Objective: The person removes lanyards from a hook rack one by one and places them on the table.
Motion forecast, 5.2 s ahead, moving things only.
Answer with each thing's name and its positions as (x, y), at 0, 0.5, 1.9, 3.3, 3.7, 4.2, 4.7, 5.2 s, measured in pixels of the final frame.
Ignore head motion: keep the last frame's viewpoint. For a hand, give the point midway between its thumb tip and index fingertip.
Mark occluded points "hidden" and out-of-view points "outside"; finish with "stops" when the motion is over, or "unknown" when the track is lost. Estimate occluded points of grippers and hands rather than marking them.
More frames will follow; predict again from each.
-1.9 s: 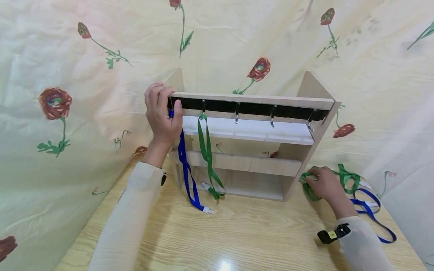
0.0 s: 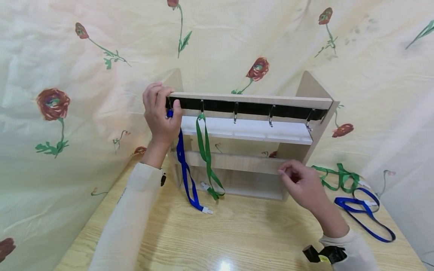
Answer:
green lanyard: (207, 160) (207, 160) (207, 160) (206, 159) (209, 160) (212, 162) (218, 162) (235, 169)
right hand: (288, 172) (272, 174) (239, 168) (211, 156) (211, 165) (215, 172) (222, 172) (236, 168)

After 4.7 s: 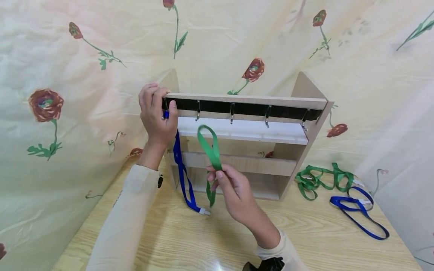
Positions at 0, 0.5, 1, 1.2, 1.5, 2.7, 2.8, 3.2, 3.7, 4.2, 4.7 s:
green lanyard: (215, 163) (232, 170) (253, 170) (271, 167) (287, 162) (339, 167) (341, 168) (345, 173) (336, 186) (329, 208) (325, 203)
right hand: (219, 172) (232, 169) (256, 167) (274, 163) (295, 156) (353, 151) (354, 152) (361, 152) (351, 183) (339, 196) (336, 188)

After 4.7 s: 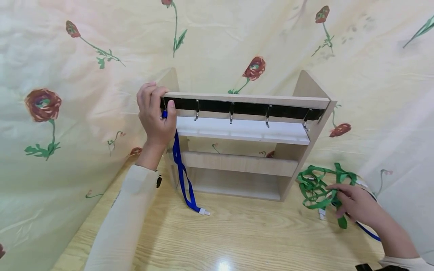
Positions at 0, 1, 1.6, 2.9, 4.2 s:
green lanyard: (328, 204) (328, 212) stops
right hand: (338, 189) (341, 203) (332, 203) (291, 196) (237, 180)

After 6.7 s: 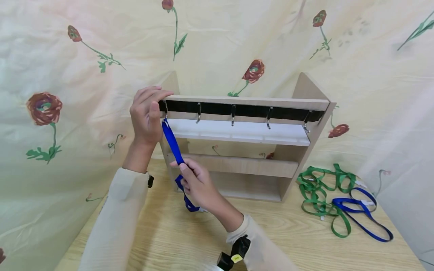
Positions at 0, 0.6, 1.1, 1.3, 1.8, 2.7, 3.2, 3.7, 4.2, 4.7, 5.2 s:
blue lanyard: (180, 163) (188, 161) (204, 174) (213, 175) (247, 166) (300, 166) (339, 185) (370, 195) (387, 202) (401, 209) (379, 219)
right hand: (182, 165) (191, 163) (210, 172) (221, 170) (261, 163) (324, 161) (368, 167) (396, 172) unknown

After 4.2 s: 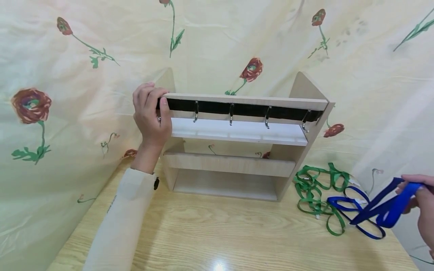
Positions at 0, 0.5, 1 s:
blue lanyard: (383, 202) (396, 208) (374, 218)

